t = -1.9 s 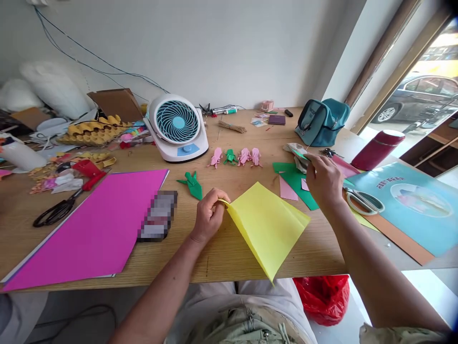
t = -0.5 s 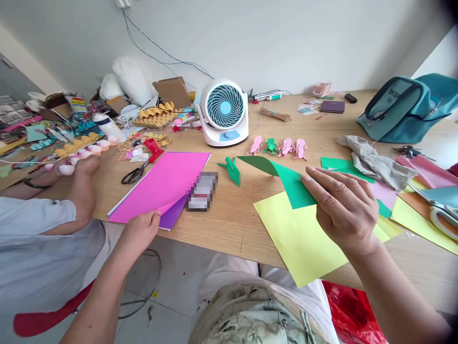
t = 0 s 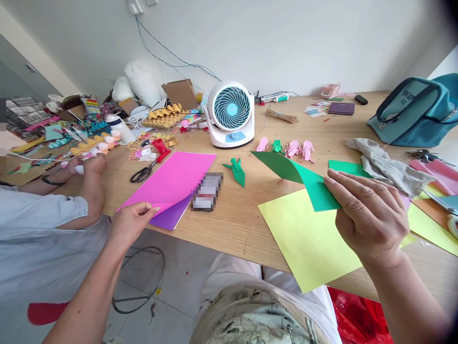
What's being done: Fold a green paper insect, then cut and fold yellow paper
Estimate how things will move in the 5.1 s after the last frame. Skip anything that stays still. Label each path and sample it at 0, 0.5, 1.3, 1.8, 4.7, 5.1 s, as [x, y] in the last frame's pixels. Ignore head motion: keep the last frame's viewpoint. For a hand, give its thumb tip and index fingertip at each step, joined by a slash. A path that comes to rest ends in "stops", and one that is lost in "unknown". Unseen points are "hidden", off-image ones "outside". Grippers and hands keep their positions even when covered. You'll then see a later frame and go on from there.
large green paper sheet: [304, 178] [306, 179] [303, 182] [304, 183] [317, 227] [317, 229]
magenta paper sheet: [172, 181] [170, 187] [170, 186] [172, 184] [205, 166] [205, 166]
light blue and orange paper pack: [445, 210] [445, 210] [445, 210] [445, 210] outside outside
left hand: [158, 208]/[151, 216] [171, 217]/[167, 221] [172, 218]/[174, 219] [168, 214]/[171, 218] [306, 214]/[302, 208] [305, 212]/[302, 207]
right hand: [344, 199]/[326, 181] [344, 204]/[327, 188] [343, 207]/[328, 190] [343, 206]/[328, 190] outside outside

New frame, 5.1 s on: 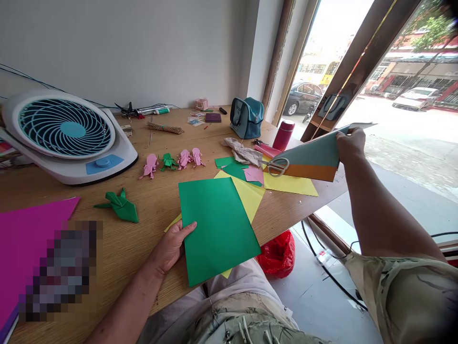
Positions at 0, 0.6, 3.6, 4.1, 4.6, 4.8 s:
yellow paper sheet: [248, 198] [248, 198] [248, 198] [248, 198] [214, 223] [207, 231]
large green paper sheet: [217, 226] [213, 219] hidden hidden outside outside
light blue and orange paper pack: [315, 156] [337, 74] outside outside stops
left hand: [200, 220]/[202, 213] [191, 219]/[193, 210] unknown
right hand: [335, 131]/[338, 129] [349, 80]/[358, 70] outside outside [224, 278]/[208, 262] [233, 273]/[215, 265]

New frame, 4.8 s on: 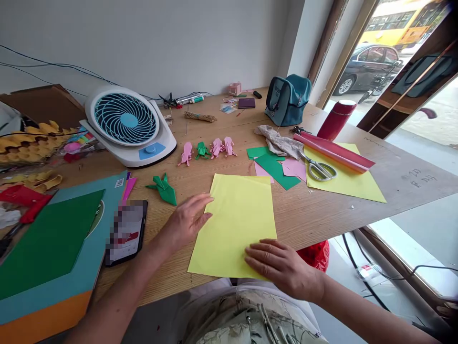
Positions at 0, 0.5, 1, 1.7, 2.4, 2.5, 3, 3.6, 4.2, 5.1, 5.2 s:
yellow paper sheet: [238, 224] [229, 191] [229, 193] [232, 198] [231, 196] [232, 195] [234, 205] [233, 211] [237, 212] [234, 203] [234, 203]
left hand: [209, 211]/[213, 198] [194, 201]/[214, 204] [207, 202]/[210, 204] [209, 212]/[205, 212] [213, 188]/[209, 172] [218, 188]/[216, 173] [219, 187]/[214, 190] [217, 198]/[216, 199] [217, 200]/[218, 199] [210, 189]/[206, 195] [210, 189]/[206, 195]
right hand: [262, 271]/[244, 259] [262, 205]/[253, 206] [254, 200]/[248, 193] [255, 195]/[268, 197] [255, 194]/[262, 198] [255, 194]/[263, 198] [258, 193]/[269, 196] [255, 185]/[255, 178] [246, 177]/[247, 181] [253, 172]/[255, 178] [253, 172]/[254, 177]

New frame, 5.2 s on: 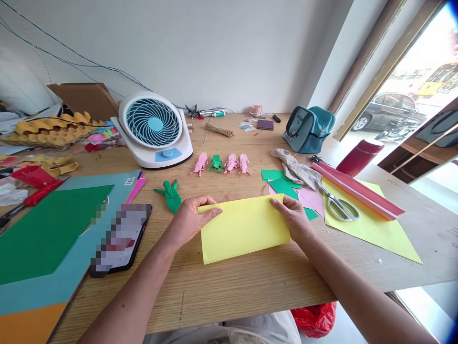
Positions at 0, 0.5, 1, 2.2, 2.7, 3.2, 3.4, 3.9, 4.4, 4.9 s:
yellow paper sheet: [245, 228] [246, 228] [249, 222] [247, 221] [241, 281] [239, 267] [240, 249] [243, 247] [247, 247] [248, 246]
left hand: [223, 209]/[216, 215] [226, 210]/[217, 212] [229, 210]/[228, 206] [228, 206]/[225, 202] [222, 254]/[224, 253] [236, 226]/[225, 237] [228, 217]/[219, 229] [228, 217]/[219, 230] [230, 218]/[224, 231] [230, 218]/[221, 232]
right hand: [272, 199]/[270, 204] [275, 200]/[273, 202] [277, 199]/[279, 204] [273, 203]/[268, 205] [256, 235]/[254, 238] [267, 210]/[255, 210] [271, 206]/[256, 204] [260, 216]/[253, 209] [262, 212]/[259, 206] [263, 210]/[260, 208]

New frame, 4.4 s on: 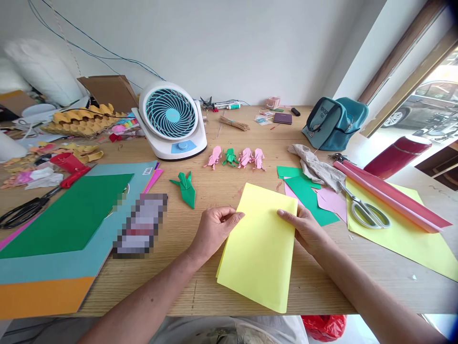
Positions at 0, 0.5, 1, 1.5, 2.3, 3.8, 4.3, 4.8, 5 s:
left hand: [245, 214]/[238, 226] [245, 214]/[234, 227] [246, 214]/[233, 229] [240, 211]/[231, 225] [240, 210]/[231, 224] [241, 221]/[230, 232] [241, 222]/[230, 231] [239, 223]/[233, 228] [236, 225]/[231, 227]
right hand: [278, 211]/[274, 204] [280, 209]/[276, 205] [281, 208]/[276, 204] [273, 225]/[262, 212] [273, 221]/[267, 210] [259, 248]/[252, 236] [232, 292]/[228, 267] [236, 294]/[227, 269] [236, 295]/[227, 271]

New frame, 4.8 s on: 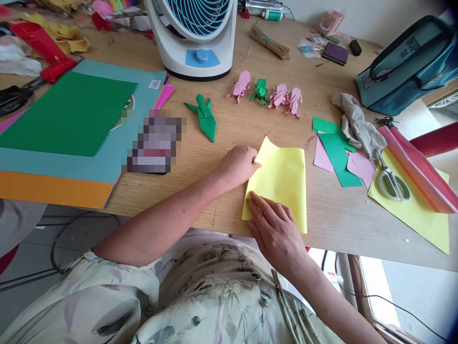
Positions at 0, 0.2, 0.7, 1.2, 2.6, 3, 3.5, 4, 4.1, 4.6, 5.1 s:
left hand: [260, 166]/[253, 169] [257, 167]/[250, 168] [257, 167]/[261, 166] [259, 169]/[265, 169] [274, 179]/[267, 167] [273, 177]/[270, 160] [271, 178]/[266, 158] stops
right hand: [251, 222]/[245, 202] [251, 223]/[245, 204] [249, 223]/[244, 205] [256, 228]/[247, 214] [248, 230]/[245, 216] [248, 229]/[244, 218] [248, 228]/[245, 217] [249, 228]/[246, 217] [249, 228]/[245, 217] [250, 228]/[245, 218] [248, 231]/[245, 221]

